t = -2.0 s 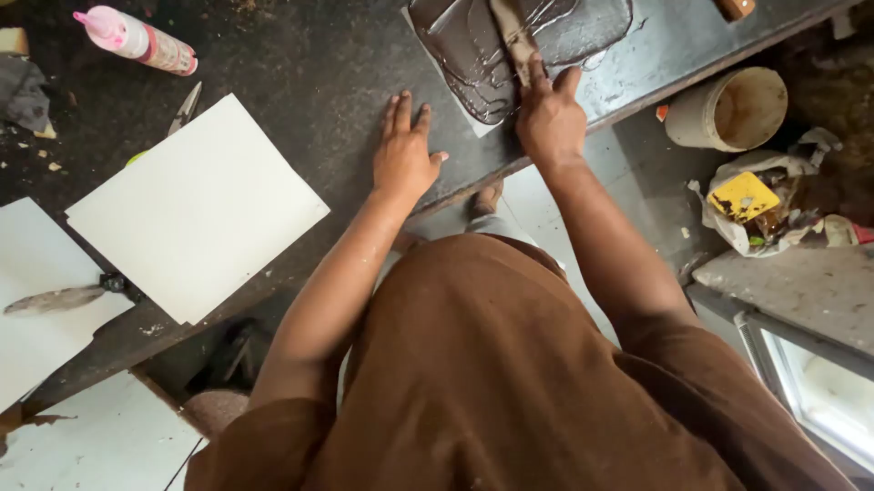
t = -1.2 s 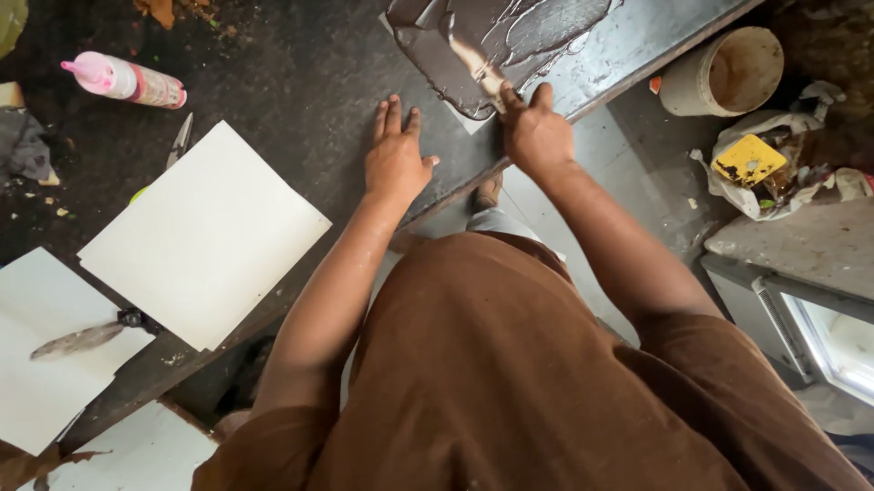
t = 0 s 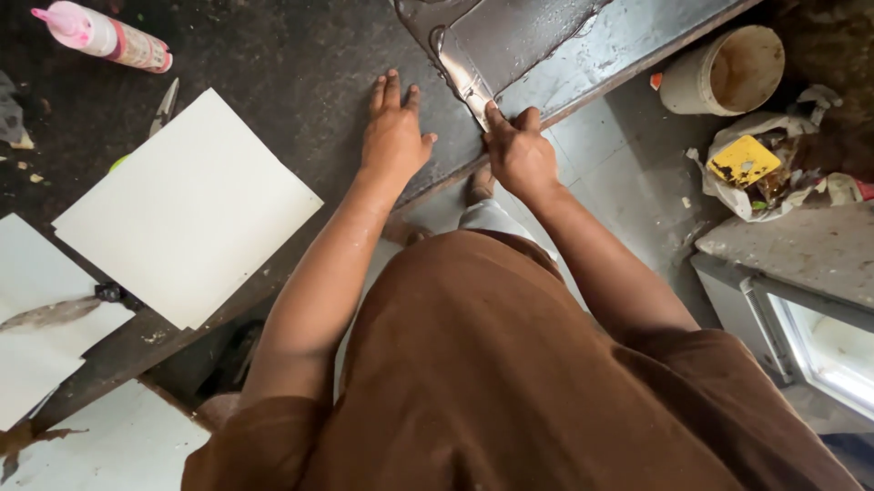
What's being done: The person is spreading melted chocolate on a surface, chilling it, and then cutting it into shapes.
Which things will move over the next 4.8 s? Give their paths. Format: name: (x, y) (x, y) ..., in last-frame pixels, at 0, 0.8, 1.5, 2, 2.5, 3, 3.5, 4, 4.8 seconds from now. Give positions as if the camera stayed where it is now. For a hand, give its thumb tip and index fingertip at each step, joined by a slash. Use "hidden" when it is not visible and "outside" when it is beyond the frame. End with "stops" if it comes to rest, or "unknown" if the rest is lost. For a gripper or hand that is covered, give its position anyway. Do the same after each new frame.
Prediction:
black-handled palette knife: (477, 98) (509, 61) outside (550, 36) outside (462, 29) (477, 22) (447, 35) outside
right hand: (489, 138)/(491, 104) (525, 103)/(525, 67) (629, 27)/outside (574, 66)/(572, 35) outside (481, 67)/(474, 35) (491, 64)/(492, 31) (465, 71)/(462, 36) outside

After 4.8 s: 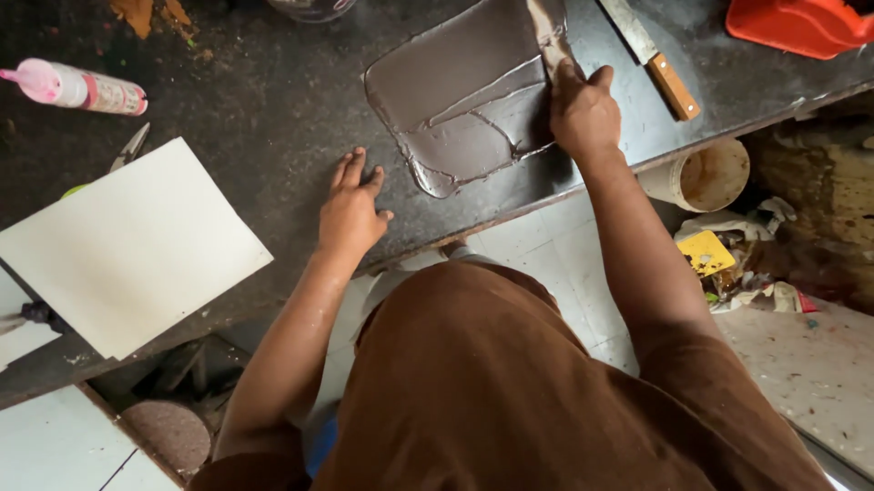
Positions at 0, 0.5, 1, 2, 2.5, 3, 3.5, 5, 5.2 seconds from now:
black-handled palette knife: (556, 52) (569, 88) (420, 193) (415, 57) (403, 67) (457, 185) (419, 201) hidden (397, 108)
left hand: (389, 218)/(380, 170) (387, 217)/(380, 170) (373, 198)/(354, 162) outside unknown
right hand: (559, 87)/(561, 65) (574, 127)/(579, 99) (450, 213)/(442, 186) (414, 62)/outside (399, 54)/(415, 43) (471, 223)/(473, 191) (440, 227)/(439, 204) unknown

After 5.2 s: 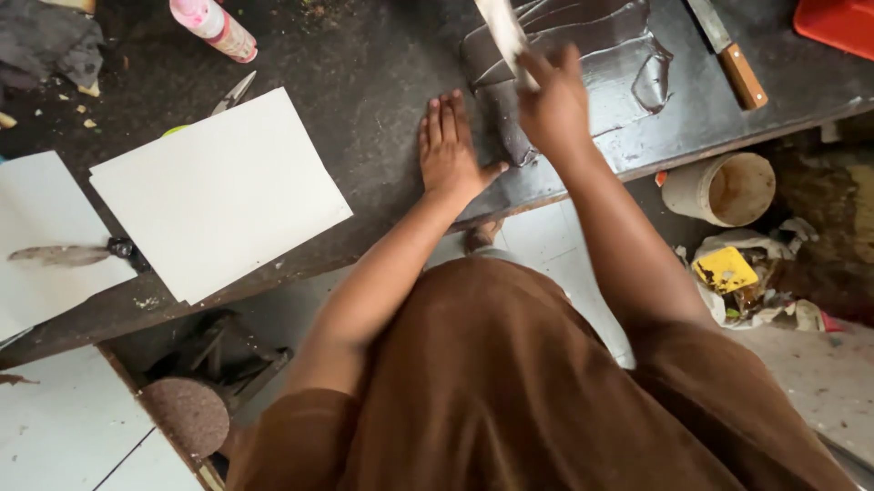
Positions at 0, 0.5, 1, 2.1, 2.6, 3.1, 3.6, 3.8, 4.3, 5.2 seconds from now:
black-handled palette knife: (519, 57) (543, 110) (506, 120) (701, 55) outside (632, 129) (719, 61) (723, 50) stops
chocolate-coated sheet: (574, 65) (574, 65) (574, 65) (574, 65) (574, 65) (574, 65) (574, 65) (574, 65) (574, 65) (556, 82)
left hand: (502, 169)/(452, 92) (503, 168)/(448, 93) (502, 168)/(452, 90) (504, 166)/(451, 89) (501, 170)/(449, 93) (502, 174)/(453, 100) (491, 186)/(490, 180) (497, 179)/(496, 182) (464, 210)/(456, 189) (487, 168)/(502, 156)
right hand: (526, 89)/(522, 54) (562, 156)/(566, 122) (518, 164)/(519, 141) (683, 101)/(697, 72) (486, 6)/outside (627, 200)/(649, 159) (722, 100)/(769, 54) (644, 121)/(662, 95) (509, 169)/(491, 152) (510, 183)/(510, 176)

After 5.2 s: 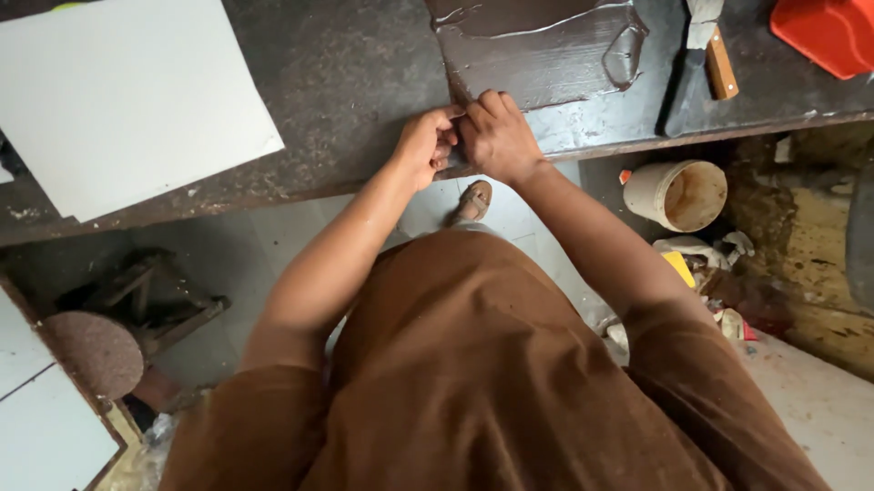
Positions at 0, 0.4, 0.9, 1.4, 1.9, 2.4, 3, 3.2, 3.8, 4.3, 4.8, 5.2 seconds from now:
chocolate-coated sheet: (533, 38) (529, 18) (554, 7) (522, 17) (577, 82) (665, 318) (766, 447) (788, 423) (836, 444) outside outside outside
glass fridge door: (692, 461) (692, 461) (692, 461) (692, 461) (692, 461) (692, 461) (692, 461) (692, 461) outside outside outside outside
left hand: (447, 121)/(465, 111) (467, 70)/(483, 74) outside outside (561, 85)/(585, 110) (673, 288)/(676, 316) (749, 433)/(745, 455) (779, 435)/(774, 457) (825, 454)/(818, 474) (782, 488)/outside outside outside
right hand: (466, 137)/(468, 129) (499, 102)/(498, 90) (546, 93)/(545, 76) (548, 165)/(566, 148) (583, 189)/(595, 162) (705, 415)/(729, 412) outside outside outside outside outside outside

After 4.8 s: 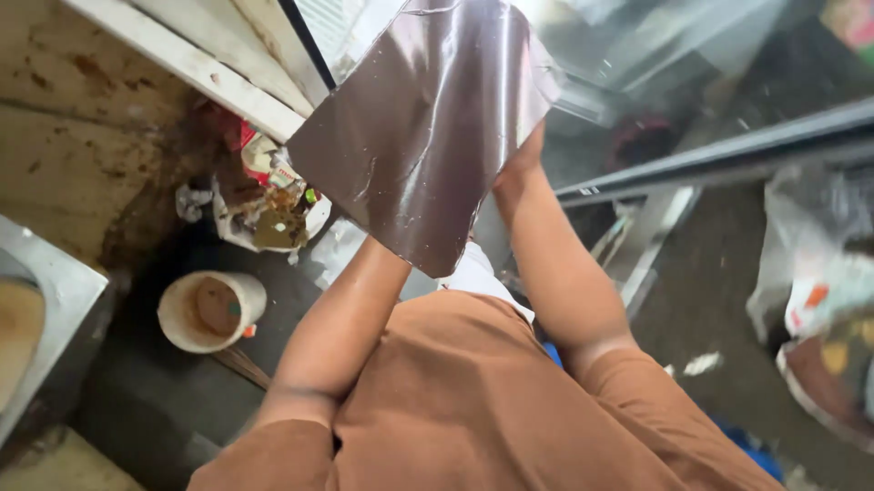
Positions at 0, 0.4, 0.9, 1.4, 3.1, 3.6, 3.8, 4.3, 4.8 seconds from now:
chocolate-coated sheet: (430, 130) (413, 33) outside outside outside outside outside hidden hidden
glass fridge door: (683, 95) (683, 95) (683, 95) (683, 95) hidden outside outside hidden hidden
left hand: (393, 182)/(422, 186) (386, 90)/(413, 79) (319, 29)/outside outside (556, 275)/(575, 264) (565, 302)/(580, 306) (599, 365)/(607, 369) outside outside
right hand: (514, 78)/(482, 67) outside outside outside unknown

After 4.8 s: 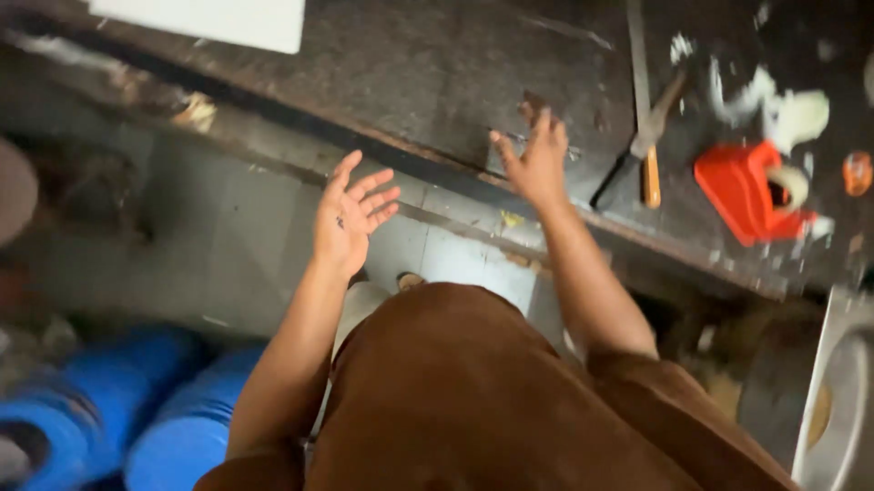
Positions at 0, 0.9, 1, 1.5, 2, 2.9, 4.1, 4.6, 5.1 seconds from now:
black-handled palette knife: (646, 136) (639, 148) (647, 158) (556, 204) (422, 87) (558, 197) outside (509, 51) (441, 79)
left hand: (340, 171)/(358, 155) (468, 55)/(476, 63) (479, 37)/(487, 46) outside outside outside outside outside outside
right hand: (495, 139)/(537, 102) (614, 167)/(656, 164) (620, 173)/(638, 172) (538, 224)/(550, 227) (423, 122)/(417, 131) (548, 198)/(539, 207) outside/(457, 20) (511, 91)/(518, 60) (428, 127)/(446, 121)

